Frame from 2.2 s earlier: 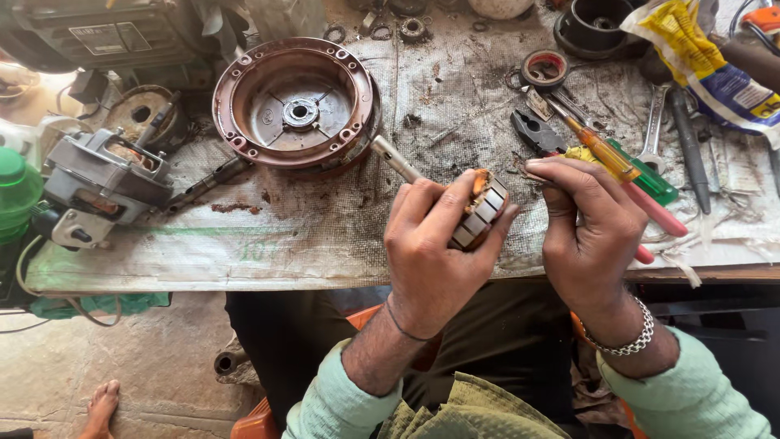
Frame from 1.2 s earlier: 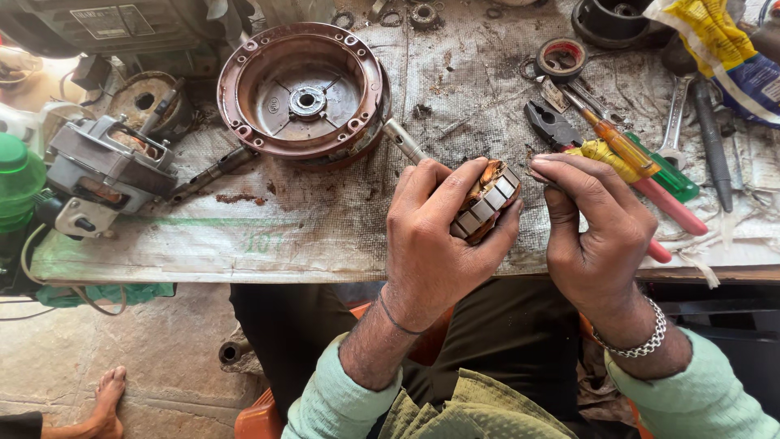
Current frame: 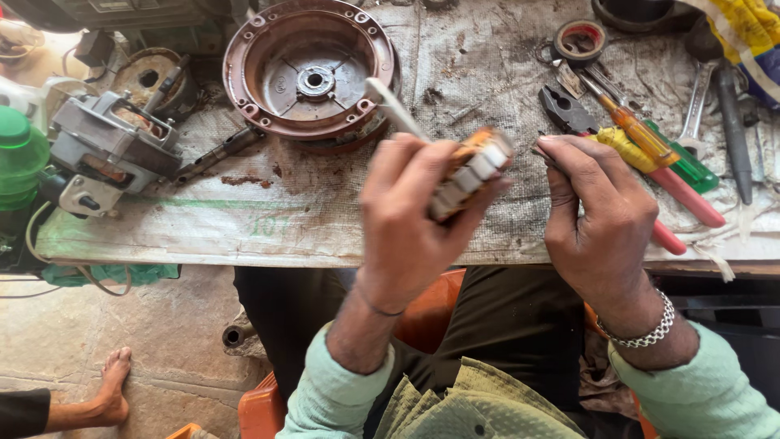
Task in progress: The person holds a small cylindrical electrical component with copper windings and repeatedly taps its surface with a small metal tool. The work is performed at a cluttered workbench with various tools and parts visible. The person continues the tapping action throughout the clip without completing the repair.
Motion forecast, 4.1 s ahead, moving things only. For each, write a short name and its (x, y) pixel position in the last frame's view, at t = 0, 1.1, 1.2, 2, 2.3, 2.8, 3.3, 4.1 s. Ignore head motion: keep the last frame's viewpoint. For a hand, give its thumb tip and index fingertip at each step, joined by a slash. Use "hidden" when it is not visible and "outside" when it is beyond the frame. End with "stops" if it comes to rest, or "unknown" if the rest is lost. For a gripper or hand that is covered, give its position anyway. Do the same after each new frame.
copper-wound motor stator with metal shaft: (466, 172) (419, 185) (452, 190) (485, 197) (487, 197) (492, 198) stops
small thin dark scraping tool: (546, 156) (546, 162) (549, 163) (552, 174) (525, 212) (525, 208) (526, 204) hidden
left hand: (501, 185)/(459, 145) (456, 182)/(421, 153) (484, 196)/(449, 167) (514, 201)/(485, 175) (517, 213)/(491, 164) (513, 219)/(493, 164) (523, 218)/(495, 168) (515, 217)/(495, 163)
right hand: (550, 158)/(546, 137) (550, 166)/(544, 143) (552, 168)/(549, 143) (551, 171)/(552, 152) (526, 211)/(527, 186) (560, 209)/(524, 200) (555, 196)/(532, 183) (555, 206)/(527, 201)

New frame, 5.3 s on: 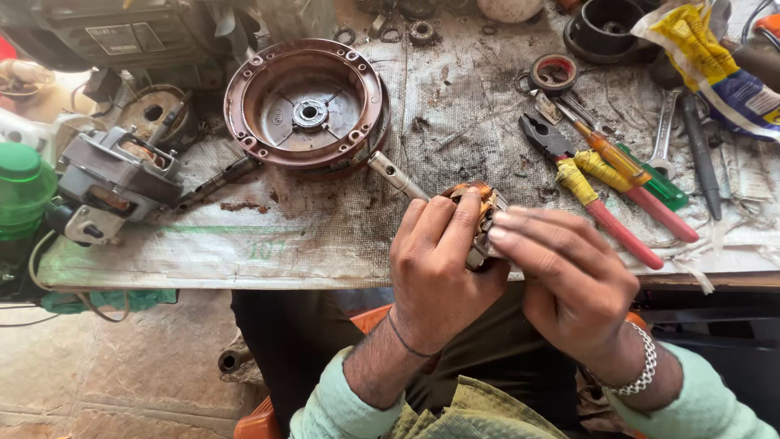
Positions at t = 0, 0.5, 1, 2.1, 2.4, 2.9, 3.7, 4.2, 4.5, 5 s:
copper-wound motor stator with metal shaft: (479, 222) (476, 221) (485, 222) (486, 222) (485, 224) (479, 220) (486, 203) (482, 212) stops
small thin dark scraping tool: hidden hidden (511, 214) (513, 223) hidden hidden (523, 193) (516, 201) (508, 211) hidden
left hand: (494, 240)/(478, 187) (500, 233)/(479, 181) (504, 233)/(482, 187) (507, 234)/(486, 185) (501, 238)/(483, 188) (495, 237)/(480, 182) (511, 227)/(483, 174) (490, 228)/(480, 175) (497, 227)/(478, 180) (498, 235)/(482, 175)
right hand: (532, 237)/(503, 225) (543, 237)/(511, 230) (535, 209)/(511, 195) (539, 224)/(518, 210) (538, 223)/(520, 214) (529, 243)/(505, 230) (529, 197)/(524, 176) (525, 208)/(519, 184) (519, 216)/(509, 194) (525, 234)/(502, 218)

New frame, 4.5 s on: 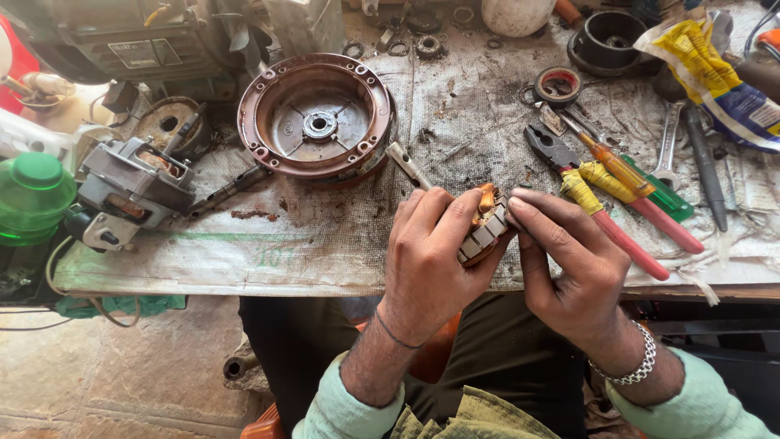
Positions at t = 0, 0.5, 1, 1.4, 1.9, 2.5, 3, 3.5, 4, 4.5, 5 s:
left hand: (502, 236)/(483, 189) (503, 244)/(487, 184) (504, 241)/(487, 184) (500, 250)/(487, 188) (500, 247)/(487, 185) (502, 239)/(484, 186) (506, 240)/(486, 188) (503, 243)/(485, 189) (503, 244)/(485, 187) (499, 246)/(485, 187) (498, 251)/(485, 189)
right hand: (525, 225)/(514, 203) (531, 243)/(507, 227) (545, 235)/(514, 227) (533, 261)/(502, 239) (539, 251)/(509, 235) (549, 232)/(519, 212) (545, 237)/(517, 218) (546, 236)/(517, 222) (543, 240)/(515, 225) (543, 247)/(509, 234) (538, 263)/(500, 242)

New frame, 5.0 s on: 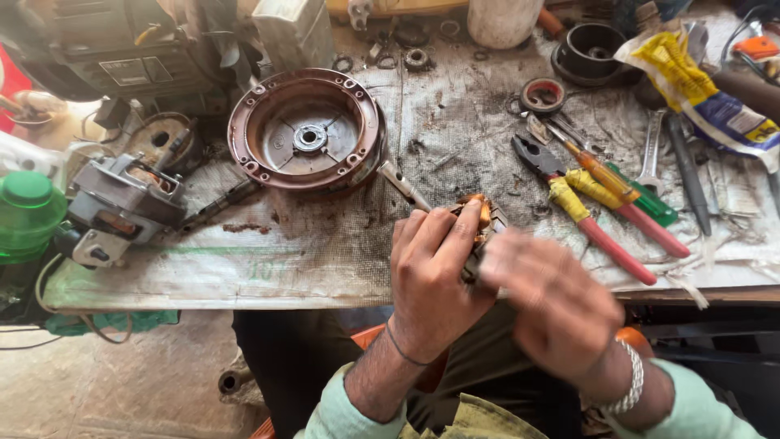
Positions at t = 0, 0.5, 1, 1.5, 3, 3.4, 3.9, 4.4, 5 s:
copper-wound motor stator with metal shaft: (478, 234) (476, 234) (466, 221) (459, 215) (477, 234) (477, 234) (479, 235) (489, 234) (482, 237)
small thin dark scraping tool: hidden hidden hidden hidden (491, 273) (518, 246) (533, 257) (519, 258) (533, 236)
left hand: (491, 258)/(475, 197) (504, 242)/(480, 195) (515, 247)/(462, 186) (494, 237)/(460, 188) (493, 258)/(483, 201) (500, 251)/(481, 202) (498, 257)/(483, 205) (507, 261)/(491, 204) (506, 252)/(485, 206)
right hand: (530, 269)/(491, 250) (531, 212)/(515, 193) (527, 224)/(511, 196) (516, 221)/(511, 183) (527, 263)/(497, 242) (508, 243)/(506, 218) (504, 251)/(516, 227) (506, 262)/(521, 248) (512, 234)/(514, 211)

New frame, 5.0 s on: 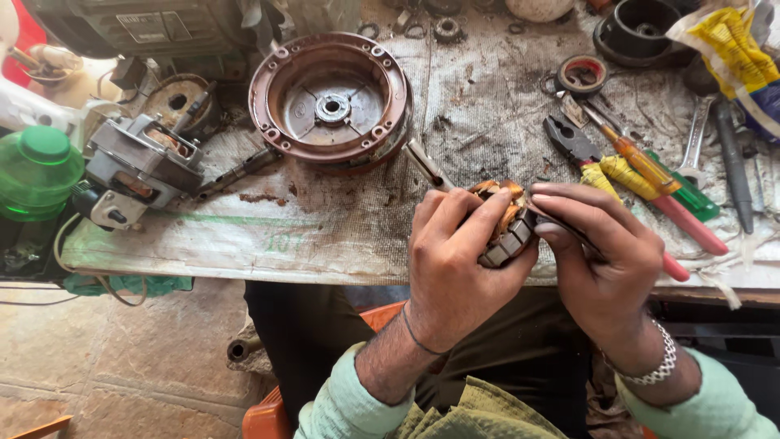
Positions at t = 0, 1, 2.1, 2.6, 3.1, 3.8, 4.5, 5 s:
small thin dark scraping tool: (556, 224) (512, 257) hidden hidden hidden hidden hidden hidden
right hand: (533, 221)/(538, 197) (530, 246)/(524, 233) (537, 234)/(526, 225) (543, 228)/(528, 219) (546, 230)/(526, 215) (551, 234)/(532, 228) (547, 242)/(524, 234) (550, 243)/(520, 235)

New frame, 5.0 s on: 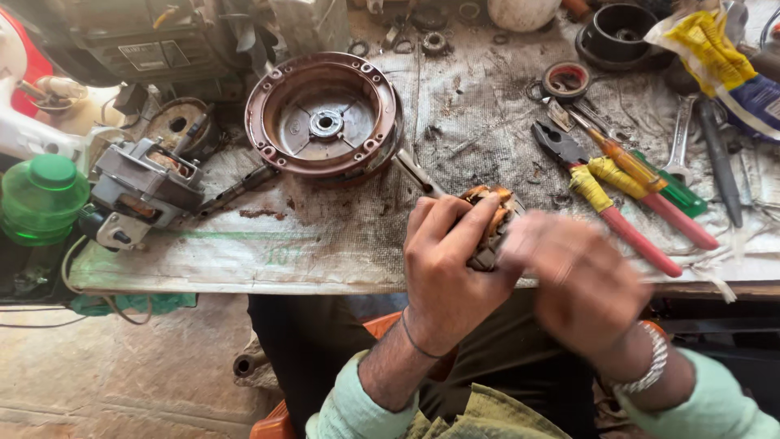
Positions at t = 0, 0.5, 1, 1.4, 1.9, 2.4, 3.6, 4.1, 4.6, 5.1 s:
small thin dark scraping tool: hidden hidden (524, 223) hidden hidden hidden hidden hidden hidden (577, 229)
left hand: (510, 244)/(496, 196) (516, 243)/(501, 195) (511, 244)/(495, 196) (507, 247)/(496, 195) (514, 247)/(498, 198) (515, 248)/(500, 199) (519, 251)/(501, 198) (526, 253)/(513, 199) (524, 248)/(499, 203) (535, 247)/(497, 191)
right hand: (546, 245)/(515, 238) (547, 228)/(524, 221) (541, 222)/(525, 205) (533, 245)/(514, 236) (540, 244)/(522, 235) (542, 242)/(522, 234) (557, 238)/(530, 232) (560, 238)/(538, 231) (552, 269)/(555, 258) (561, 223)/(569, 206)

